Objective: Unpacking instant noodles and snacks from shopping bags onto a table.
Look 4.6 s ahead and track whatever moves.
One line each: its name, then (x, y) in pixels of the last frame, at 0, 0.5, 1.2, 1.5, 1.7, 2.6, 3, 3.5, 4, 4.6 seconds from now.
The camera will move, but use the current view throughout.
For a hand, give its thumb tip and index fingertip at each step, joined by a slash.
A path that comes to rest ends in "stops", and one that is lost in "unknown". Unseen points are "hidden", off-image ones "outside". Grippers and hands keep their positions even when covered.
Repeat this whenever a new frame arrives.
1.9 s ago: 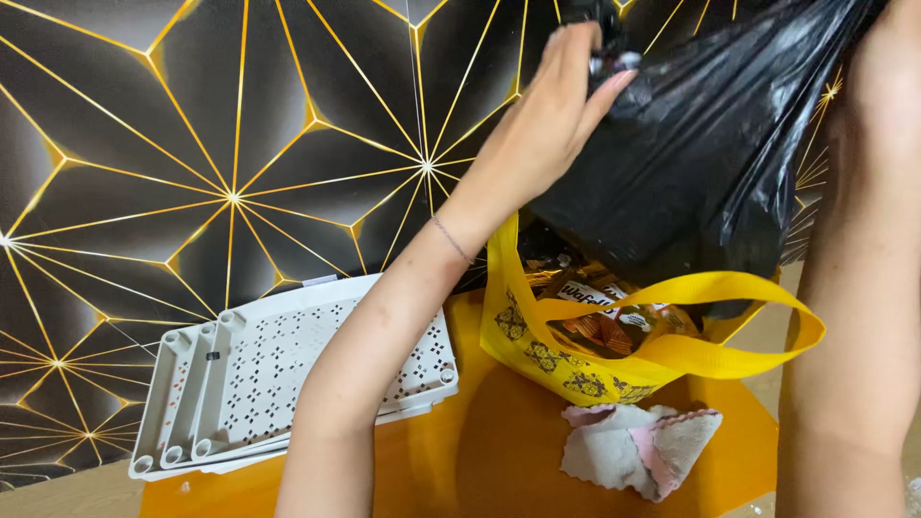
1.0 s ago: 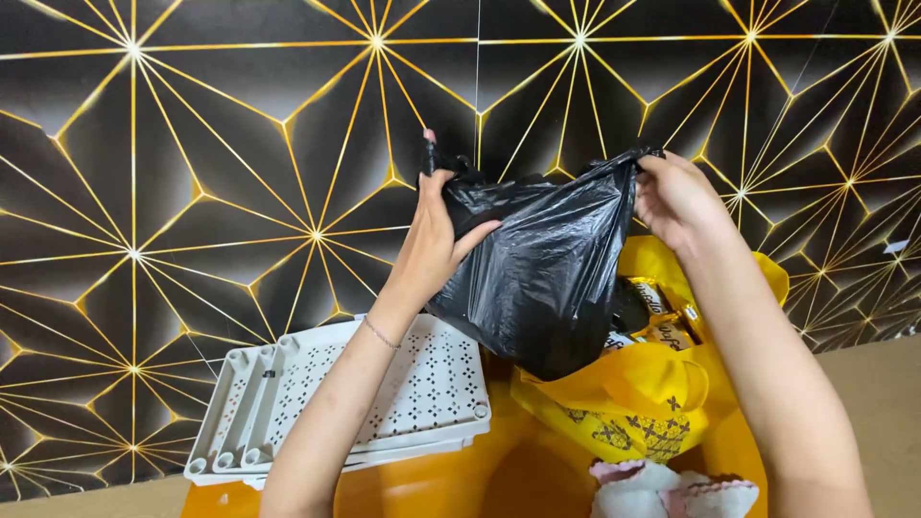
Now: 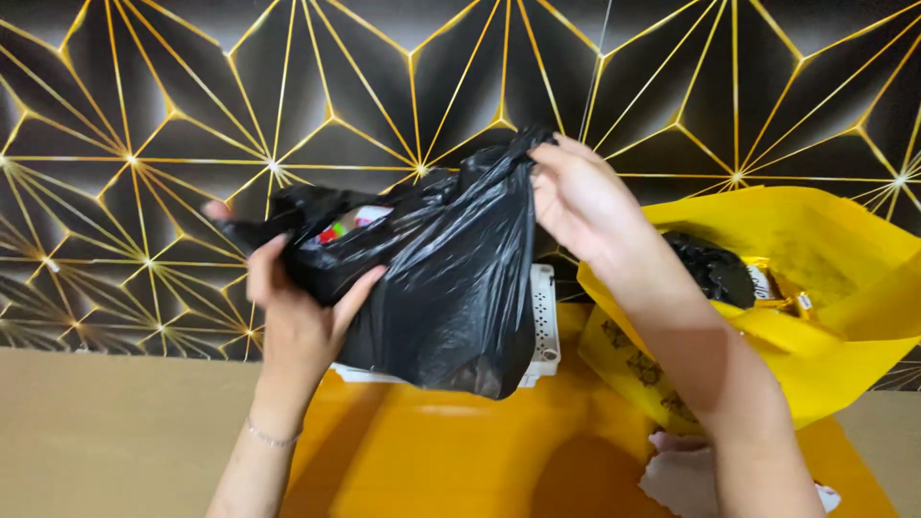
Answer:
black plastic bag of instant noodles: (424, 281) (364, 382) (383, 426) (376, 434) (373, 431) (357, 421) (357, 414) (412, 350) stops
small crumpled black plastic bag: (708, 270) (708, 270) (708, 270) (708, 270) (708, 270) (708, 270) (708, 270) (708, 270) (725, 264) (786, 224)
left hand: (377, 278)/(292, 241) (334, 425)/(244, 468) (365, 470)/(248, 478) (323, 473)/(237, 480) (315, 476)/(235, 493) (306, 448)/(226, 444) (291, 419)/(201, 417) (601, 288)/(585, 251) (670, 301)/(695, 230) (725, 239)/(715, 220)
right hand: (529, 138)/(512, 136) (456, 288)/(445, 273) (496, 379)/(499, 362) (501, 427)/(502, 402) (464, 398)/(461, 383) (391, 428)/(377, 362) (471, 411)/(455, 343) (727, 275)/(731, 243) (765, 360)/(741, 315) (739, 337)/(781, 304)

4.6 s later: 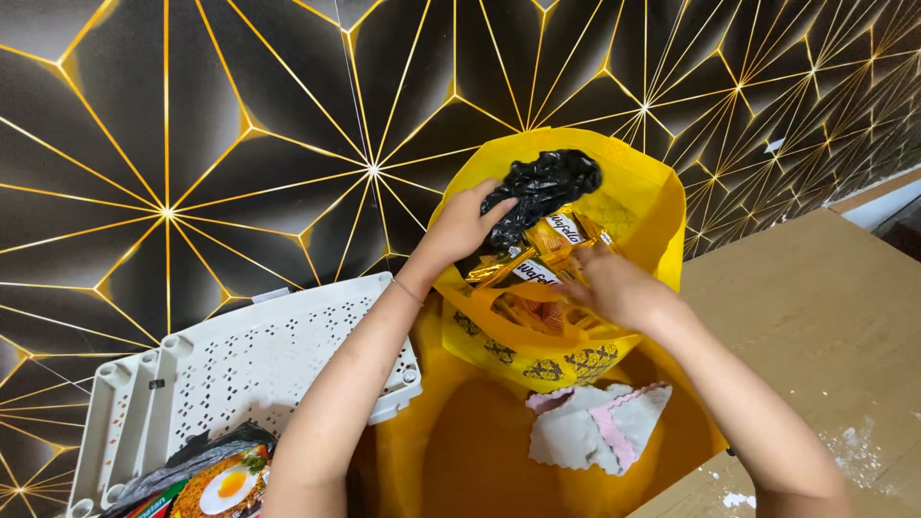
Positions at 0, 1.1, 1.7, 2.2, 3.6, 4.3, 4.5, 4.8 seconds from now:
small crumpled black plastic bag: (544, 187) (710, 301) (704, 411) stops
left hand: (513, 204)/(500, 186) (533, 286)/(527, 237) (518, 246)/(503, 226) (534, 268)/(527, 244) (501, 166)/(497, 170) (585, 288)/(534, 228) (598, 272)/(531, 219) (574, 261)/(532, 214)
right hand: (555, 291)/(578, 245) (742, 307)/(752, 273) (705, 269)/(708, 256) (556, 245)/(549, 208) (514, 300)/(496, 252) (611, 253)/(601, 221) (613, 252)/(601, 216) (608, 272)/(593, 258)

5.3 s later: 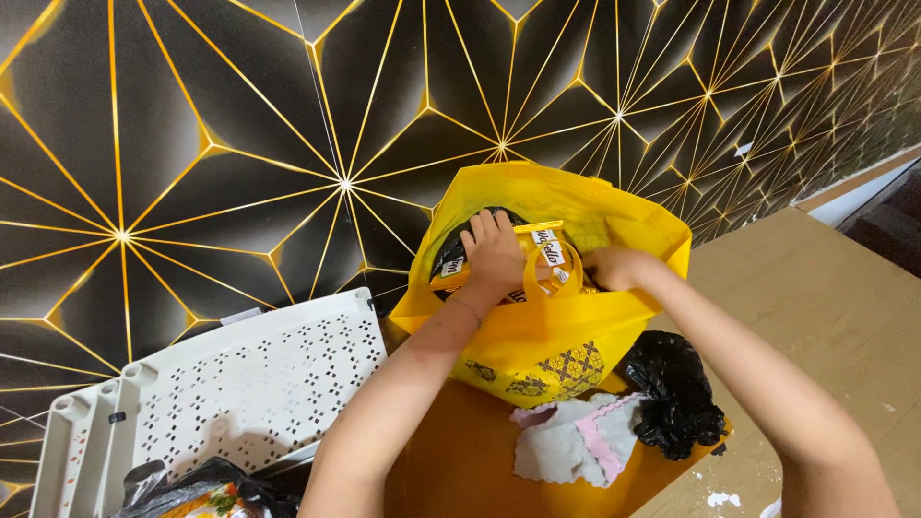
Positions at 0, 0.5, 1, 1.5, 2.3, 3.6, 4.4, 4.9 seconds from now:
bunch of gold Wafello packets: (540, 262) (531, 292) (531, 292) (531, 292) (524, 291) (545, 265) (434, 294) (334, 469)
black plastic bag of snacks: (482, 248) (522, 267) (515, 252) (515, 245) (497, 265) stops
left hand: (517, 249)/(499, 219) (493, 222)/(484, 203) (486, 164)/(488, 157) (499, 174)/(490, 164) (498, 305)/(493, 235) (473, 280)/(463, 241) (366, 283)/(363, 255) (248, 488)/(248, 467)
right hand: (588, 281)/(579, 273) (612, 267)/(598, 261) (602, 266)/(588, 254) (578, 413)/(597, 367) (552, 338)/(574, 281) (591, 272)/(602, 230) (515, 263)/(511, 218) (438, 434)/(430, 349)

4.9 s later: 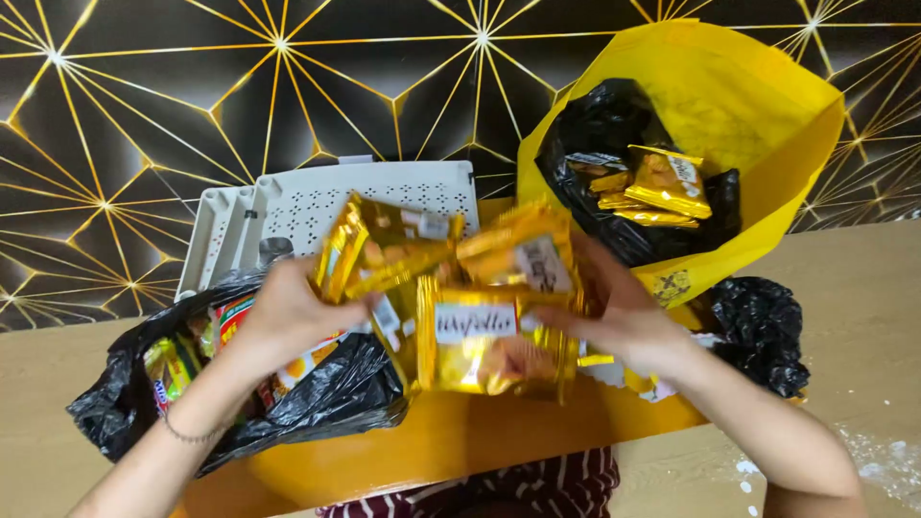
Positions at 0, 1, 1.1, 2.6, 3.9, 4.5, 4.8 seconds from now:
bunch of gold Wafello packets: (460, 302) (498, 368) (499, 368) (568, 321) stops
black plastic bag of snacks: (633, 170) (633, 170) (633, 170) (633, 170) (673, 198) (668, 210) (668, 213)
left hand: (371, 307)/(370, 293) (466, 368)/(422, 314) (468, 368)/(422, 314) (651, 206)/(643, 198) (601, 151)/(597, 148) (633, 197)/(622, 148) (588, 204)/(586, 183)
right hand: (541, 317)/(551, 241) (545, 345)/(552, 311) (548, 344)/(553, 312) (676, 217)/(679, 183) (728, 284)/(706, 258) (746, 241)/(743, 225) (763, 226)/(754, 221)

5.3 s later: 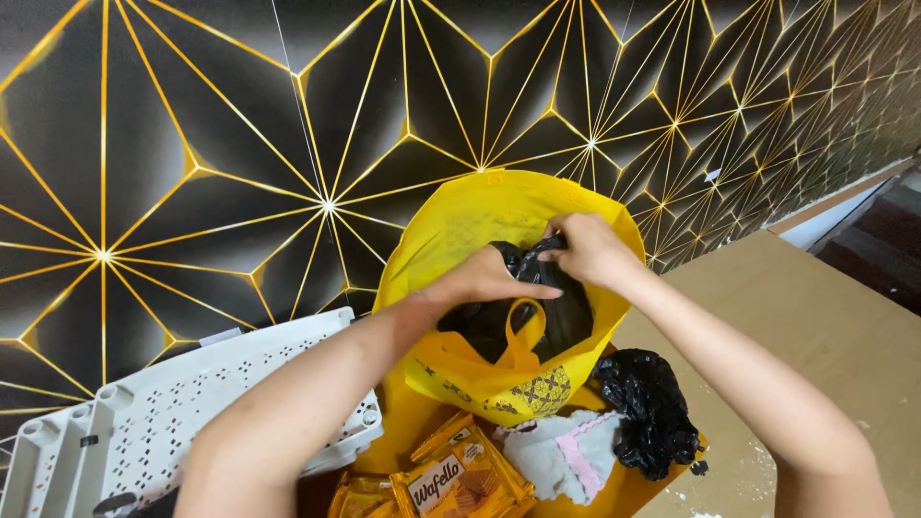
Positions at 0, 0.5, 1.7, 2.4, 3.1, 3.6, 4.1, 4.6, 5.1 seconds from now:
yellow tote bag: (511, 299) (511, 299) (511, 299) (511, 299) (512, 306) (526, 325) (569, 370) (561, 382) (561, 382)
black plastic bag of snacks: (518, 302) (520, 294) (505, 293) (515, 303) (527, 293) (549, 244) (472, 271) (476, 289) (461, 296)
left hand: (552, 295)/(543, 264) (507, 265)/(497, 267) (523, 260)/(499, 251) (408, 269)/(408, 221) (399, 311)/(418, 329) (436, 305)/(458, 321) (418, 326)/(430, 341) (426, 347)/(423, 351) (469, 342)/(473, 341)
right hand: (549, 254)/(551, 239) (549, 327)/(561, 257) (528, 277)/(526, 185) (524, 303)/(503, 276) (546, 263)/(537, 247) (602, 224)/(599, 186) (536, 205)/(527, 176) (520, 241)/(510, 232) (486, 272)/(477, 257)

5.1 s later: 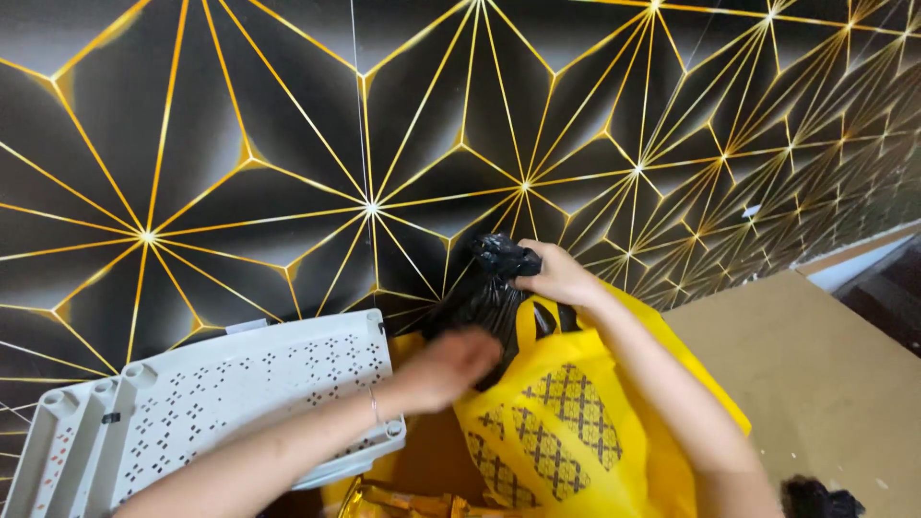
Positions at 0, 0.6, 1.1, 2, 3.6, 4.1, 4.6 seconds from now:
yellow tote bag: (590, 410) (606, 392) (609, 405) (593, 405) (657, 439) (679, 323) (697, 230)
black plastic bag of snacks: (486, 305) (511, 303) (527, 321) (533, 314) (512, 325) (523, 339) (517, 354)
left hand: (495, 356)/(495, 354) (532, 305)/(522, 273) (518, 305)/(511, 290) (490, 280)/(496, 270) (459, 289)/(458, 286) (492, 308)/(482, 264) (496, 295)/(498, 242)
right hand: (516, 283)/(509, 267) (544, 330)/(569, 233) (575, 417)/(608, 315) (643, 415)/(684, 364) (792, 446)/(764, 410) unknown

